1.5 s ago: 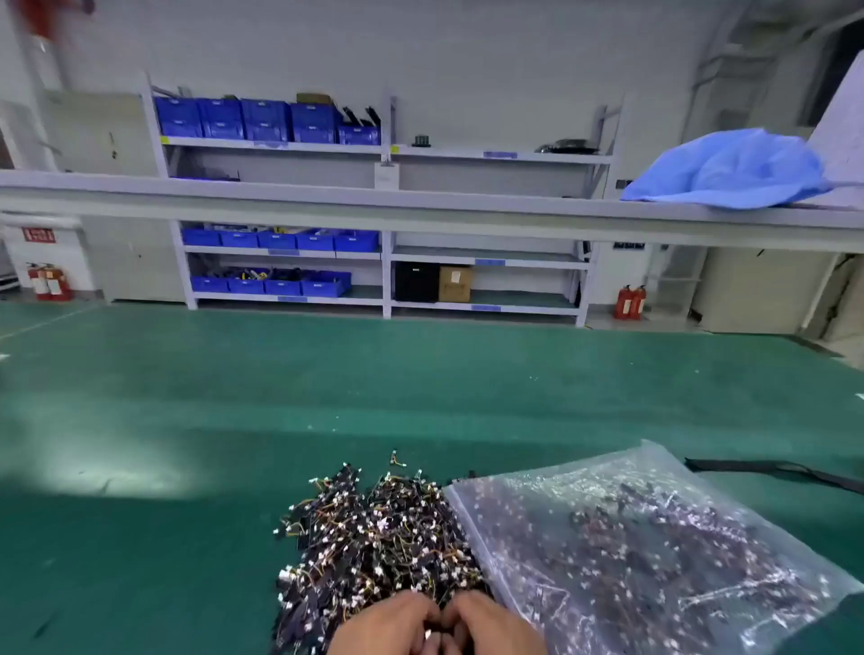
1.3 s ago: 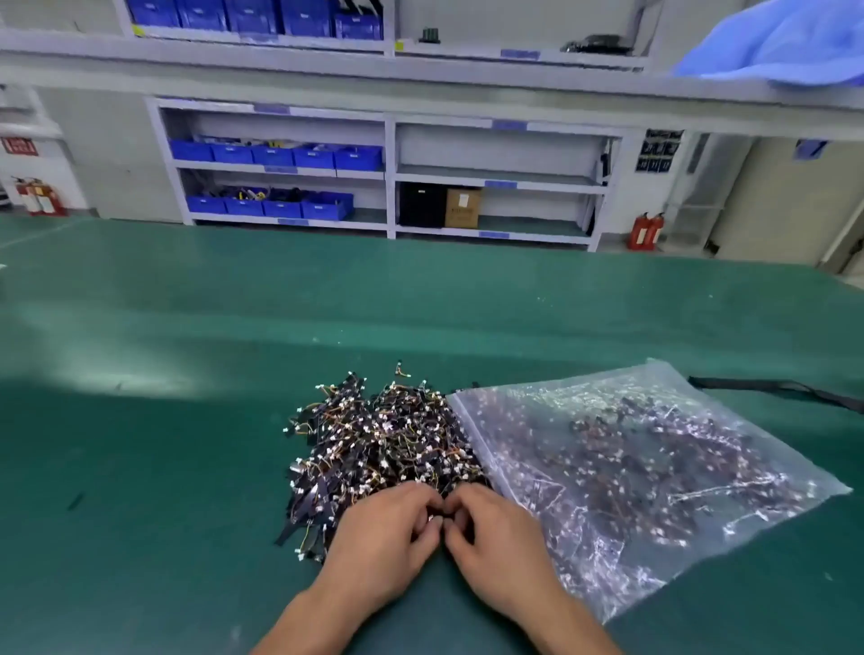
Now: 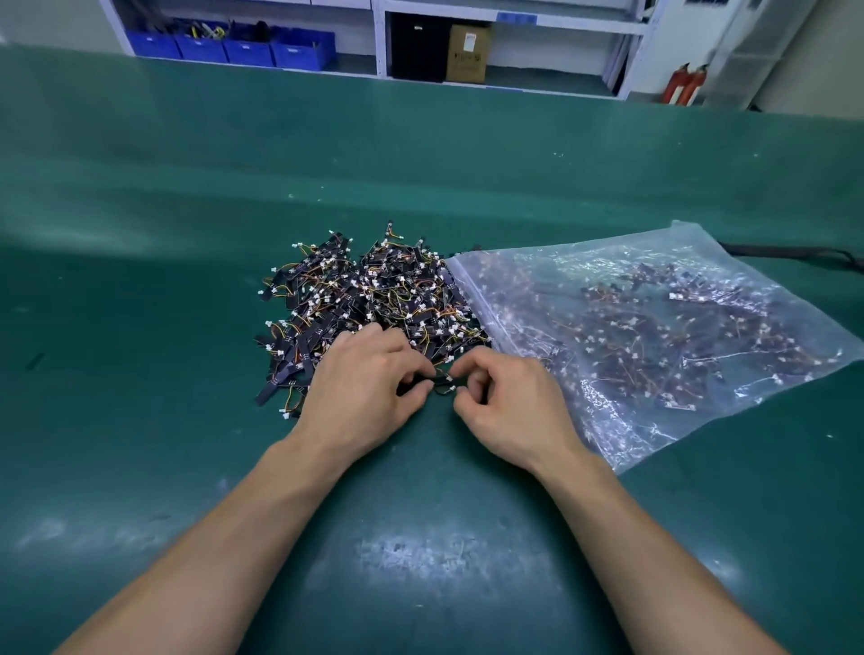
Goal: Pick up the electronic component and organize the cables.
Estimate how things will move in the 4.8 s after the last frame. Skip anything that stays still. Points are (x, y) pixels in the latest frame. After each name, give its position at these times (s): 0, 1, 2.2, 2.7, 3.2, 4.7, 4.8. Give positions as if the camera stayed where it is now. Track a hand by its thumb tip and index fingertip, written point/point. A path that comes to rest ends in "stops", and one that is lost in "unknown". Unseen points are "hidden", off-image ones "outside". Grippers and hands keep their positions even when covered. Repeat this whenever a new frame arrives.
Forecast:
small black component with orange wires: (441, 381) (449, 372) (469, 385) stops
left hand: (433, 385)/(434, 374) (437, 368)/(436, 368) (454, 380)/(448, 389) (454, 376)/(448, 383) stops
right hand: (463, 393)/(456, 382) (461, 369)/(462, 375) (477, 382)/(475, 388) (496, 364)/(478, 359) (470, 391)/(468, 378) (475, 390)/(480, 379) (476, 384)/(479, 384)

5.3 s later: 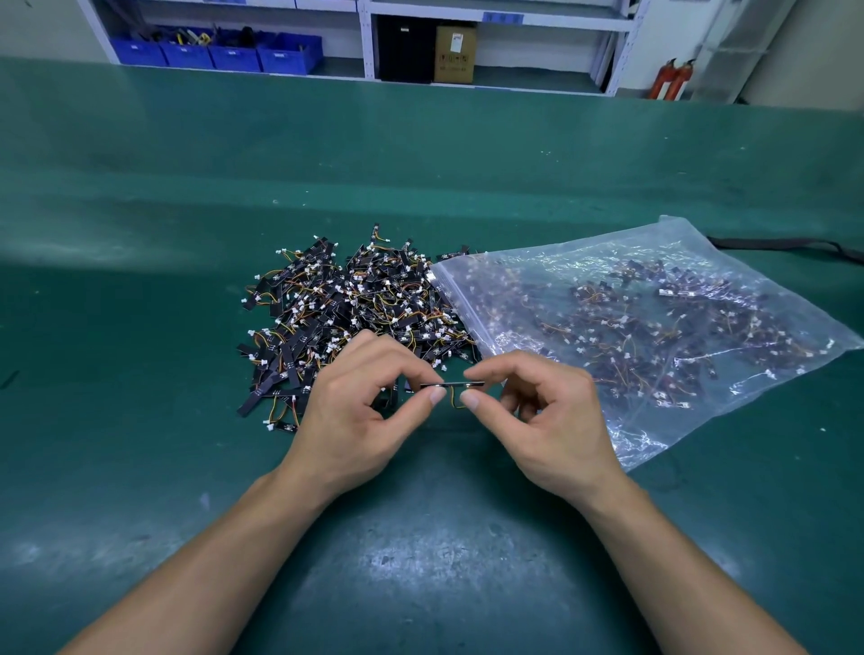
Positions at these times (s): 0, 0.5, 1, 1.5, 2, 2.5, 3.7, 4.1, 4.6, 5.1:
right hand: (462, 393)/(468, 377) (463, 395)/(466, 385) (463, 392)/(464, 390) (462, 394)/(463, 384) (463, 397)/(466, 391) (465, 391)/(465, 391) (465, 396)/(464, 393) (464, 396)/(462, 380) (471, 384)/(463, 398) (466, 390)/(464, 395)

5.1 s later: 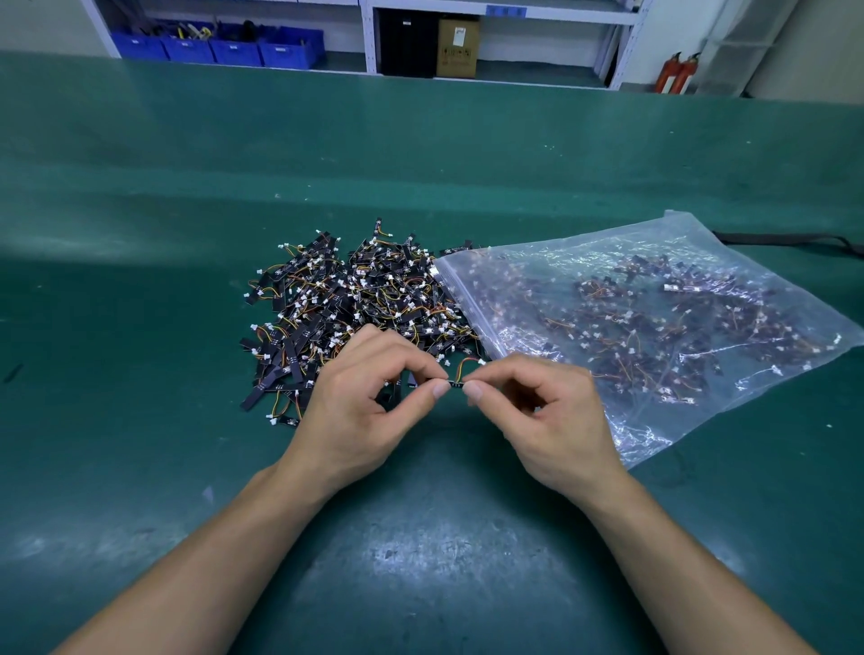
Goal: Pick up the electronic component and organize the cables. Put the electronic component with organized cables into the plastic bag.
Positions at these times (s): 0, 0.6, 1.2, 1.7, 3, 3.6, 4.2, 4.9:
small black component with orange wires: (454, 384) (452, 386) (463, 394) (541, 365) hidden hidden hidden hidden
small black component with orange wires: hidden hidden hidden hidden hidden (429, 361) (455, 390) (467, 371)
clear zip bag of components: (643, 327) (643, 333) (662, 331) (686, 331) (650, 336) stops
left hand: (443, 376)/(435, 378) (441, 378)/(431, 387) (453, 387)/(445, 392) (534, 353)/(527, 353) (452, 372)/(436, 350) (426, 342)/(421, 344) (445, 351)/(453, 340) (448, 367)/(451, 373)
right hand: (469, 385)/(467, 390) (484, 381)/(505, 346) (539, 368)/(529, 351) (601, 330)/(590, 308) (529, 352)/(529, 336) (486, 388)/(483, 362) (475, 385)/(474, 385) (482, 378)/(482, 370)

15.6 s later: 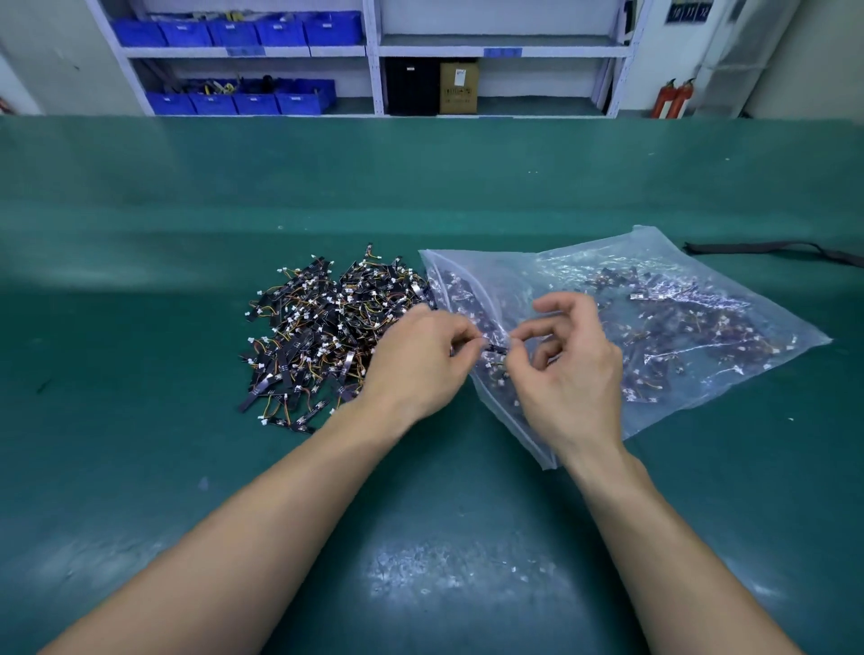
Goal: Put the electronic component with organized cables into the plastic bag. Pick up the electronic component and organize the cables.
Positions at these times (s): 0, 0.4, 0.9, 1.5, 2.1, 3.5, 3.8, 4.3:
left hand: (483, 336)/(480, 343) (506, 327)/(508, 340) (412, 371)/(403, 352) (411, 374)/(407, 346) (421, 380)/(415, 376) (425, 364)/(421, 369) (426, 372)/(428, 370) (430, 378)/(435, 371)
right hand: (511, 341)/(536, 309) (521, 340)/(549, 315) (466, 392)/(474, 344) (463, 384)/(469, 351) (462, 381)/(468, 356) (463, 354)/(455, 371) (454, 364)/(456, 385) (448, 384)/(448, 393)

